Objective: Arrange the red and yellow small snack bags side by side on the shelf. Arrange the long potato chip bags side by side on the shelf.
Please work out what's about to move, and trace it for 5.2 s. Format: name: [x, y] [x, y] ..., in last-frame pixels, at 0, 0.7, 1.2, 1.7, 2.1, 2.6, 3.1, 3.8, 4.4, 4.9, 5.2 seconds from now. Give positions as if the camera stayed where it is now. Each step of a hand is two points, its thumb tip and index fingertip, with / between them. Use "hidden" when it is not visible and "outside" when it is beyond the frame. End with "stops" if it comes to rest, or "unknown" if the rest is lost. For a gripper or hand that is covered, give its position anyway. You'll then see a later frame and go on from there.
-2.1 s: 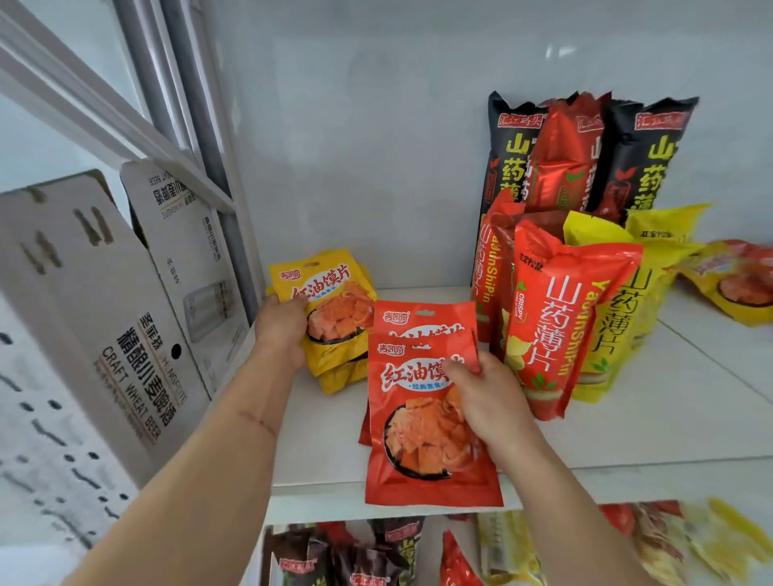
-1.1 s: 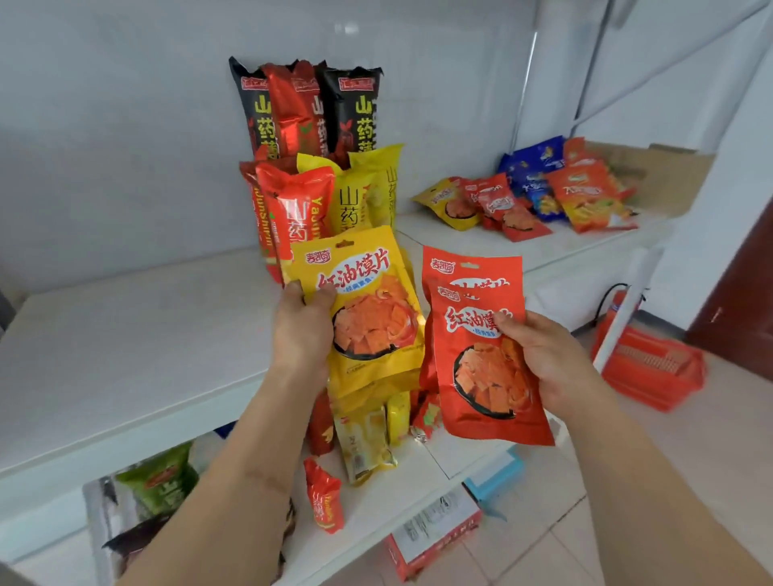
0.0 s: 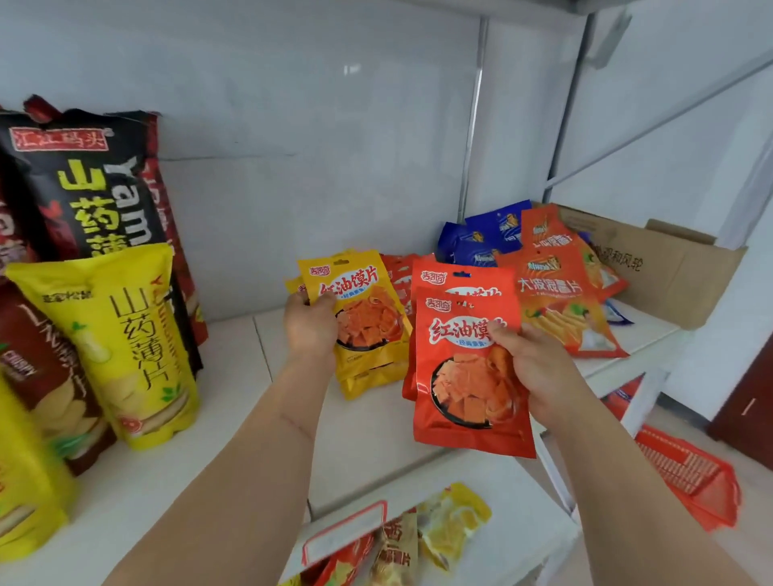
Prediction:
small yellow snack bags: [360, 320] [375, 292] [367, 314] [370, 303] stops
small red snack bags: [470, 359] [453, 308] [441, 327] [443, 314] [443, 314] [443, 314] [443, 314] [443, 314] hidden hidden hidden
yellow yam chip bag: [22, 471] [22, 471] [22, 471] [22, 471] [22, 471] [22, 471] outside outside outside outside outside
left hand: [330, 293]/[328, 288] [350, 279]/[347, 279] [342, 294]/[307, 289] [329, 362]/[317, 371] [180, 444]/[174, 454] outside outside outside outside unknown
right hand: [486, 319]/[477, 324] [474, 274]/[474, 283] [463, 278]/[481, 262] [373, 350]/[372, 346] [246, 419]/[244, 407] [5, 497]/[59, 422] outside/[39, 409] outside outside outside outside

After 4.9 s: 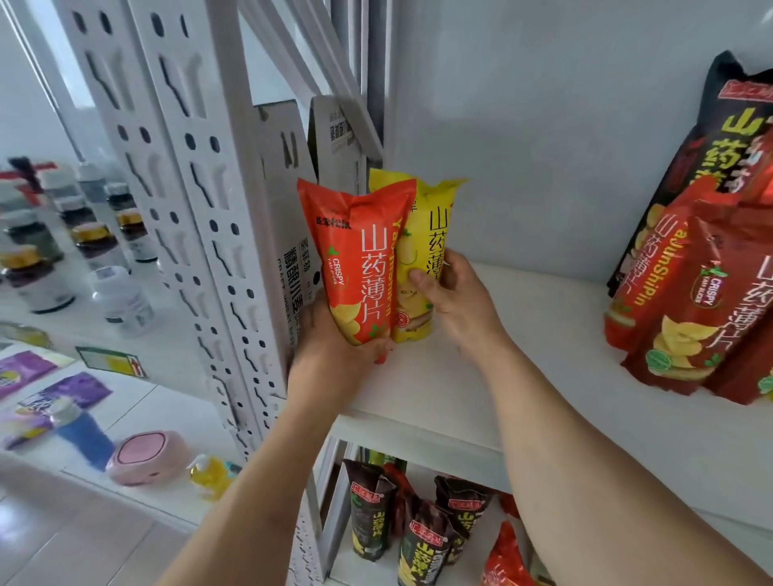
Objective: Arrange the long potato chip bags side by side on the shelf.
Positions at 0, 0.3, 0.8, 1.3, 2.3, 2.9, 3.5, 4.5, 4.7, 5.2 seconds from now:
bright red yam chip bag: [359, 266] [353, 255] [324, 260] stops
dark red yam chip bag: [707, 300] [707, 300] [707, 300] [707, 300] [696, 301] [609, 309] [409, 300] [381, 281] stops
dark red yam chip bag: [751, 369] [751, 369] [751, 369] [751, 369] outside outside [535, 295] [481, 279] [489, 271] [489, 271]
left hand: [393, 342]/[335, 293] [388, 330]/[323, 280] [444, 361]/[423, 327] [661, 356]/[632, 312] [736, 361]/[654, 306] [647, 366]/[562, 312] [442, 353]/[375, 315] [414, 350]/[336, 307] [474, 367]/[457, 344] [703, 369]/[685, 358]
right hand: [410, 273]/[423, 252] [397, 271]/[421, 247] [489, 338]/[486, 324] [750, 343]/[753, 325] outside [715, 320]/[731, 309] [489, 288]/[518, 265] [451, 296]/[517, 261] [500, 329]/[518, 312] [751, 358]/[735, 354]

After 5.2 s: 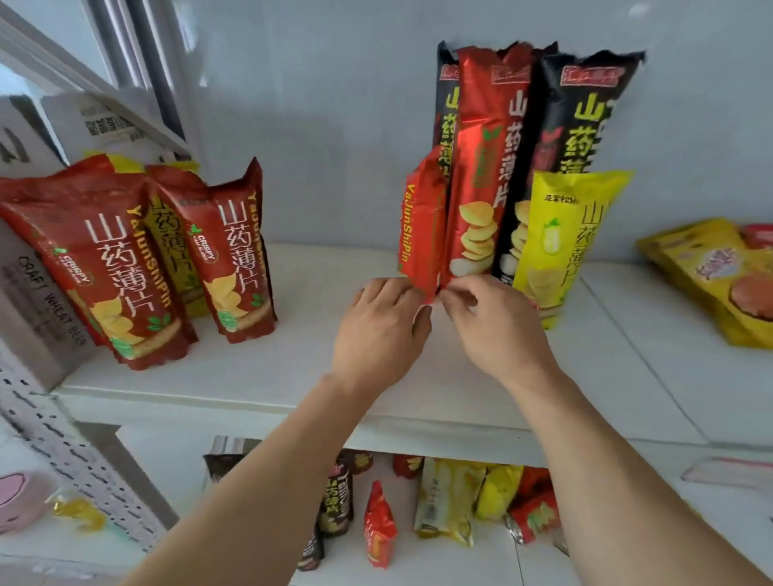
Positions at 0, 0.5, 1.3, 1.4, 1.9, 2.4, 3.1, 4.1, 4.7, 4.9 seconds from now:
bright red yam chip bag: [423, 226] [423, 226] [422, 237] [428, 240] [343, 267] [197, 286] [176, 271] [208, 281] stops
yellow yam chip bag: [564, 245] [564, 245] [535, 249] [529, 251] [446, 258] [305, 266] [277, 256] stops
long black chip bag: [574, 139] [574, 139] [574, 139] [574, 139] [574, 139] [574, 139] [574, 139] [574, 139] [571, 168] [569, 172]
left hand: [419, 305]/[414, 299] [433, 232]/[377, 221] [430, 243]/[405, 228] [442, 250]/[413, 231] [373, 280]/[322, 255] [227, 295]/[188, 278] [202, 300]/[119, 278] [464, 257]/[433, 227] [490, 254]/[459, 225] [483, 252]/[450, 227]
right hand: [444, 290]/[443, 289] [553, 244]/[619, 219] [509, 254]/[547, 233] [503, 256]/[544, 234] [423, 265]/[448, 240] [284, 278]/[313, 243] [246, 284]/[291, 239] [536, 242]/[557, 225] [518, 239]/[549, 218] [522, 245]/[548, 223]

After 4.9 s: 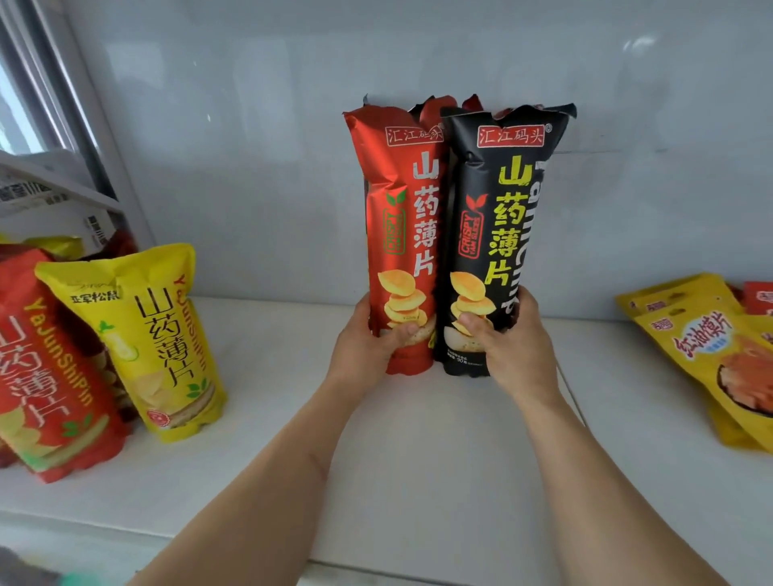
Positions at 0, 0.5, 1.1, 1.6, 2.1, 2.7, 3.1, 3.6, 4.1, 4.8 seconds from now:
long shiny red chip bag: [402, 239] [421, 237] [477, 251] [500, 253] [500, 253] [500, 253] [500, 253] [500, 248] [502, 242] [501, 235]
long black chip bag: [495, 239] [536, 255] [611, 298] [595, 308] [432, 286] [389, 252] [389, 242] [382, 240] stops
left hand: [417, 322]/[386, 290] [427, 326]/[402, 294] [475, 345]/[447, 309] [472, 375]/[465, 356] [422, 394]/[392, 326] [384, 327]/[363, 281] [386, 311]/[364, 273] [501, 364]/[446, 302] [489, 357]/[452, 318] [517, 345]/[470, 295]
right hand: [462, 314]/[496, 286] [493, 347]/[524, 319] [551, 403]/[582, 364] [537, 463]/[580, 405] [409, 439]/[446, 376] [372, 370]/[394, 329] [388, 362]/[423, 342] [500, 274]/[590, 243] [486, 262]/[532, 233] [491, 268]/[529, 228]

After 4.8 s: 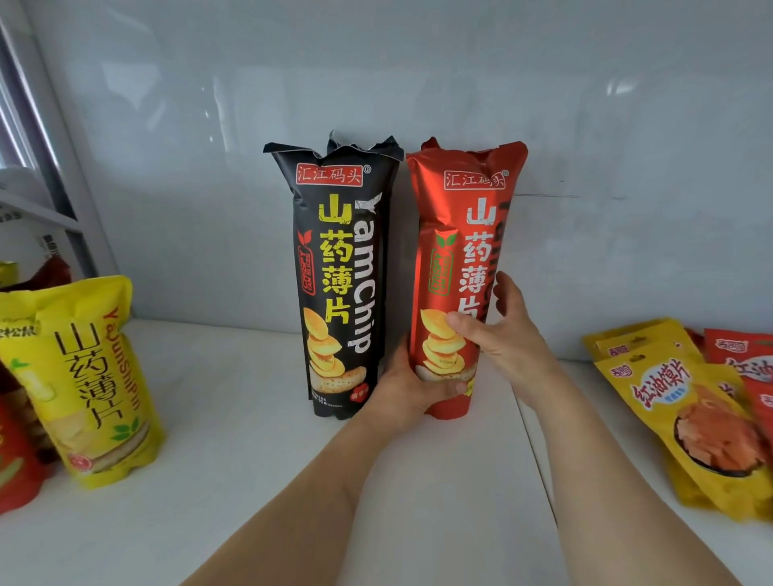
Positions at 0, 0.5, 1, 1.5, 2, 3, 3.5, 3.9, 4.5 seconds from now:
long shiny red chip bag: [459, 278] [460, 275] [493, 282] [502, 277] [494, 276] [530, 277] stops
long black chip bag: [338, 280] [338, 280] [338, 280] [338, 280] [338, 280] [336, 273] [350, 272] [350, 266] [381, 272]
long shiny red chip bag: [430, 146] [429, 147] [467, 148] [482, 149] [476, 149] [466, 260] stops
long black chip bag: [362, 143] [362, 143] [362, 143] [362, 143] [362, 143] [362, 143] [347, 139] [349, 138] [371, 139]
left hand: [474, 390]/[433, 333] [465, 392]/[428, 328] [494, 406]/[463, 333] [492, 390]/[475, 332] [492, 398]/[451, 346] [368, 387]/[311, 336] [364, 379]/[344, 333] [361, 379]/[350, 322] [375, 393]/[373, 329]
right hand: [446, 311]/[491, 269] [449, 303]/[461, 267] [488, 320]/[491, 281] [501, 316]/[503, 280] [483, 342]/[497, 309] [331, 306]/[397, 274] [331, 318]/[373, 275] [332, 315]/[371, 270] [357, 317]/[387, 282]

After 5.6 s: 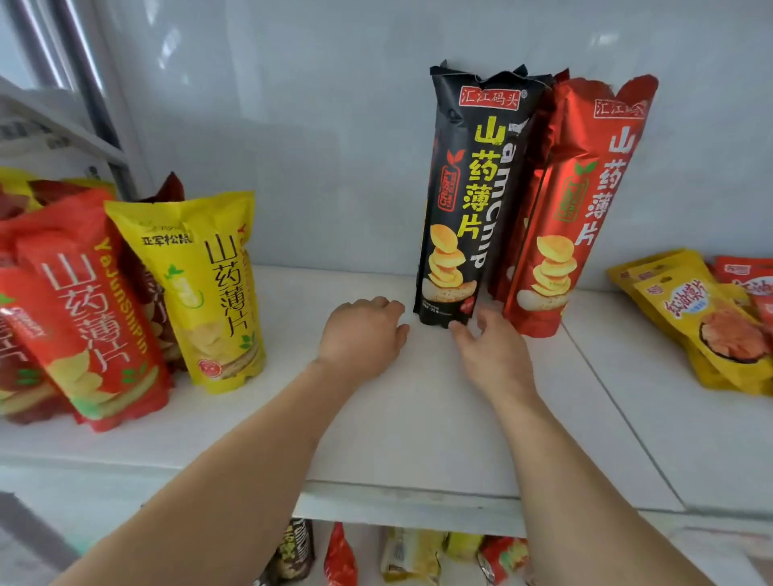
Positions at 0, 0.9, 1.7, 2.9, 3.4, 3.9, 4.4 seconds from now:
dark red yam chip bag: [18, 375] [18, 375] outside [45, 295] stops
bright red yam chip bag: [85, 314] [85, 314] [73, 308] [140, 313] [143, 310] [126, 316] [113, 330]
left hand: [402, 320]/[394, 307] [203, 412]/[205, 408] outside [47, 330]/[29, 304] [3, 333]/outside [1, 317]/outside outside
right hand: [454, 321]/[470, 315] [290, 383]/[296, 374] [27, 374]/[131, 317] [85, 374]/[166, 321] [75, 371]/[170, 318] [51, 381]/[152, 322] [31, 402]/[134, 335]

